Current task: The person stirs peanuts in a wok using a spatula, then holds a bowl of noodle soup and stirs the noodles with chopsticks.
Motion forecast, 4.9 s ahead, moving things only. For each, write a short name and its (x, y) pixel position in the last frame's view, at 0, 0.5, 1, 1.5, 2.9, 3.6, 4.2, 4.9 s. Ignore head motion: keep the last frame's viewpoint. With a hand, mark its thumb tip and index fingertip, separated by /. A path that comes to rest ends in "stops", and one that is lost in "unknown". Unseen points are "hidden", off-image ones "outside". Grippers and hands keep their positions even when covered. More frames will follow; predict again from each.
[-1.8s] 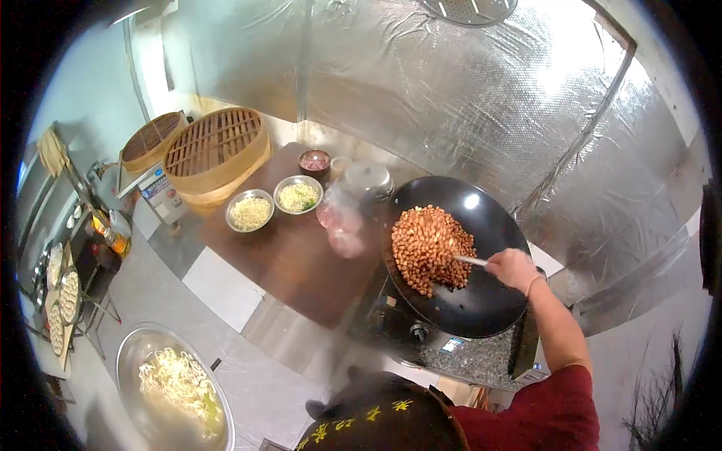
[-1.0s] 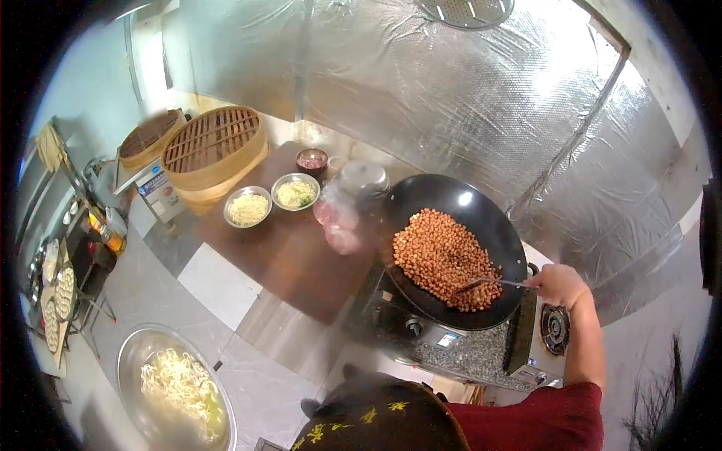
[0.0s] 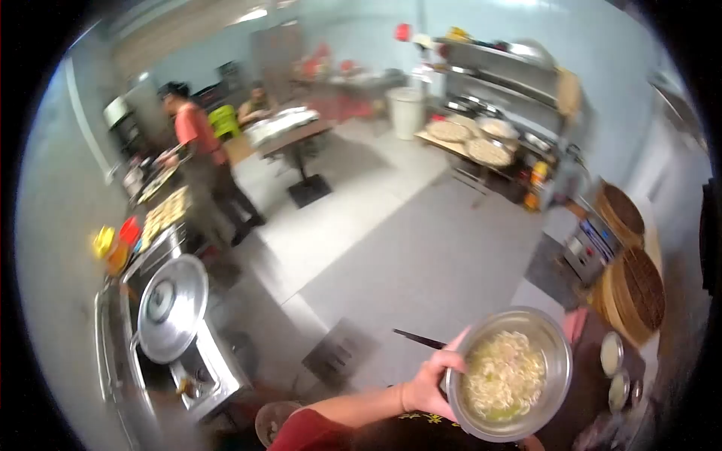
steel bowl of noodle soup: (508, 373) (385, 325) (352, 315) (361, 305) (373, 318) (351, 312) (349, 310) (347, 300)
pair of dark chopsticks: (429, 342) (471, 250) (416, 293) (428, 297) (429, 311) (434, 294) (425, 298) (421, 284)
left hand: (465, 418)/(466, 365) (374, 373)/(340, 331) (358, 361)/(311, 323) (352, 359)/(320, 310) (359, 366)/(328, 319) (343, 367)/(309, 317) (343, 364)/(306, 314) (340, 354)/(299, 302)
right hand: (479, 366)/(471, 363) (526, 263)/(515, 260) (459, 255)/(445, 268) (466, 275)/(452, 277) (474, 283)/(460, 296) (483, 264)/(464, 272) (480, 264)/(460, 275) (474, 255)/(456, 266)

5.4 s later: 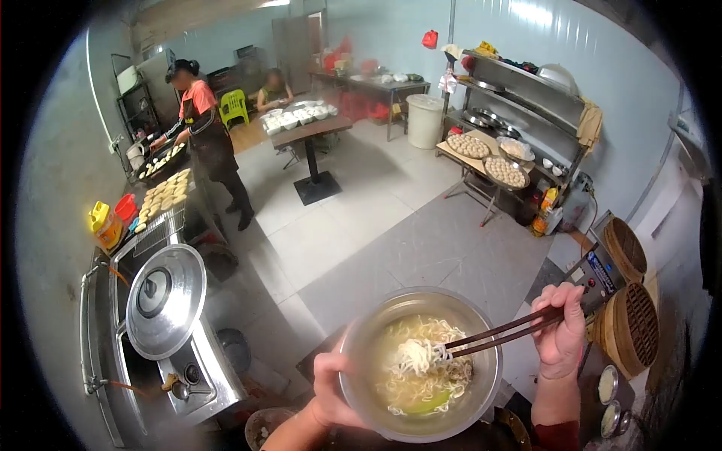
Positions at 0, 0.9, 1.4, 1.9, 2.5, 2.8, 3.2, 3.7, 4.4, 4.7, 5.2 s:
steel bowl of noodle soup: (421, 364) (427, 385) (429, 383) (426, 381) (427, 382) (424, 382) (425, 380) (431, 382) (431, 376) (433, 380) (437, 385)
pair of dark chopsticks: (505, 333) (534, 389) (558, 384) (516, 370) (528, 394) (528, 398) (535, 400) (542, 405) (555, 400) (564, 392) (503, 400)
left hand: (406, 414)/(360, 365) (369, 425)/(350, 364) (358, 404)/(370, 350) (351, 383)/(377, 349) (346, 382)/(378, 349) (346, 379)/(374, 354) (350, 377)/(373, 361) (367, 390)/(373, 378) (371, 422)/(378, 378) (375, 386)/(379, 364) (378, 385)/(379, 364)
right hand: (583, 287)/(558, 303) (599, 307)/(575, 328) (598, 318)/(575, 348) (597, 316)/(569, 329) (594, 303)/(570, 325) (602, 307)/(575, 329) (607, 310)/(580, 331) (611, 314)/(584, 334) (613, 317)/(586, 339) (610, 298)/(586, 323) (596, 335)/(564, 353)

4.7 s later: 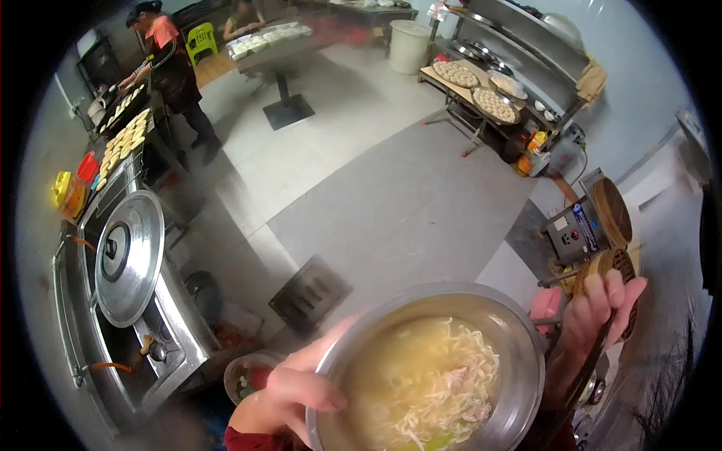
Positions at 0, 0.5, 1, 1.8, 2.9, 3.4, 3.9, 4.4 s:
steel bowl of noodle soup: (426, 378) (429, 381) (430, 381) (426, 367) (418, 358) (427, 370) stops
pair of dark chopsticks: (575, 386) (509, 394) (568, 409) (574, 358) (507, 347) (541, 390) (544, 386) (512, 376)
left hand: (341, 396)/(348, 345) (346, 388)/(349, 342) (355, 391)/(352, 342) (354, 436)/(341, 376) (353, 429)/(350, 341) outside/(346, 402) (334, 406)/(347, 346) (328, 375)/(344, 333)
right hand: (639, 281)/(613, 307) (630, 331)/(589, 344) (633, 317)/(606, 345) (649, 289)/(624, 306) (626, 303)/(594, 309) (623, 290)/(597, 309) (626, 284)/(604, 304) (631, 299)/(605, 314)

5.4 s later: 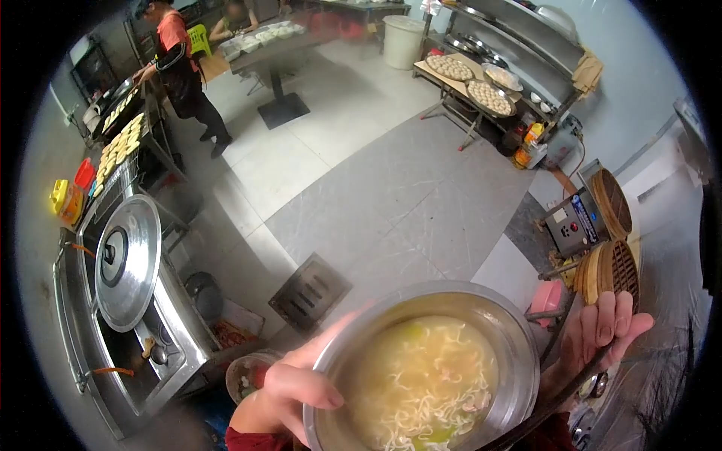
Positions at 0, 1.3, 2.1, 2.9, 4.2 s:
pair of dark chopsticks: (555, 401) (550, 405) (567, 403) (519, 390) (568, 400)
left hand: (324, 356)/(343, 319) (314, 360)/(339, 320) (325, 369)/(347, 319) (333, 393)/(359, 322) (332, 371)/(359, 318)
right hand: (645, 311)/(618, 327) (635, 316)/(618, 327) (645, 323)/(618, 337) (626, 361)/(599, 361) (632, 311)/(606, 333)

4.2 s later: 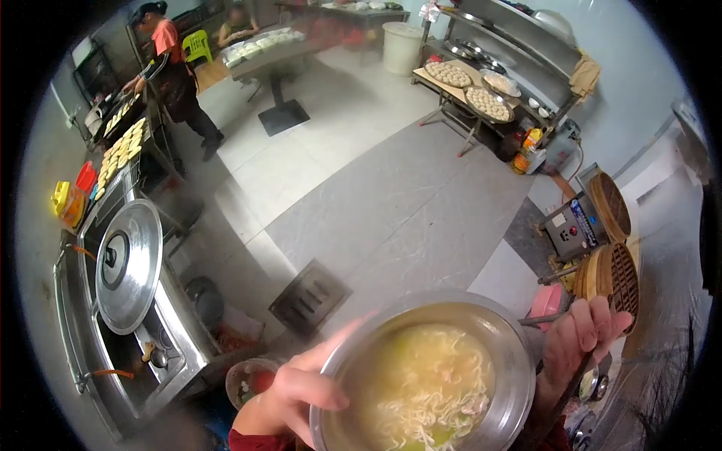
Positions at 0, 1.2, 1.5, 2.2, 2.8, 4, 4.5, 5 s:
steel bowl of noodle soup: (423, 381) (422, 378) (421, 378) (421, 376) (418, 372) (413, 330) (399, 310) (392, 304)
pair of dark chopsticks: (564, 400) (527, 399) (564, 396) (486, 400) (559, 391) (505, 355) (520, 316) (539, 330)
left hand: (330, 370)/(357, 321) (329, 368)/(356, 317) (320, 364)/(349, 317) (328, 355)/(350, 316) (311, 377)/(371, 313) (379, 407)/(347, 347) (375, 387)/(341, 331) (377, 382)/(336, 327)
right hand: (626, 311)/(601, 332) (622, 304)/(591, 325) (622, 308)/(591, 333) (608, 348)/(573, 354) (614, 295)/(587, 322) (607, 342)/(574, 338) (616, 328)/(591, 318) (626, 338)/(606, 325)

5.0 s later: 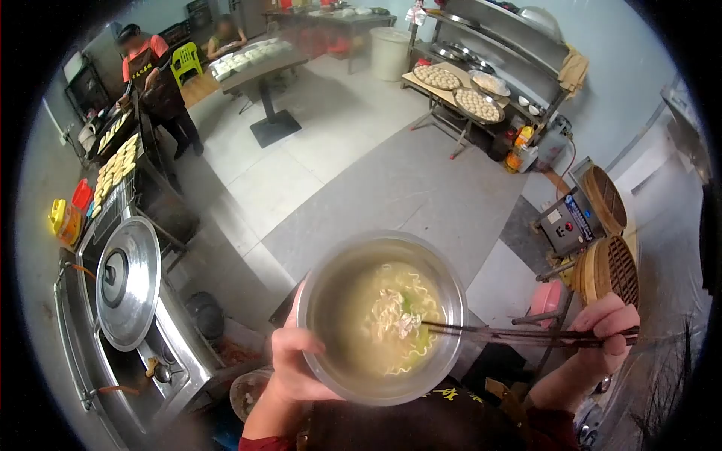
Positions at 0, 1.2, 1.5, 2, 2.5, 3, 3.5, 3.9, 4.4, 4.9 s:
steel bowl of noodle soup: (382, 318) (359, 330) (339, 327) (304, 337) (289, 354) (300, 357) (307, 356) (320, 354) (332, 359) (326, 360)
pair of dark chopsticks: (530, 336) (484, 335) (457, 335) (442, 322) (400, 351) (416, 330) (415, 324) (440, 332) (436, 355) (437, 343)
left hand: (372, 392)/(330, 342) (348, 388)/(305, 337) (337, 389)/(286, 334) (316, 393)/(258, 346) (305, 408)/(252, 368) (318, 403)/(264, 370) (322, 404)/(275, 363) (325, 402)/(277, 362) (331, 402)/(280, 370) (330, 406)/(273, 375)
right hand: (618, 341)/(598, 328) (575, 324)/(551, 313) (572, 324)/(533, 318) (535, 315)/(513, 296) (529, 328)/(479, 322) (530, 308)/(502, 306) (534, 311)/(507, 302) (548, 300)/(524, 306) (545, 328)/(521, 326) (549, 317)/(523, 311)

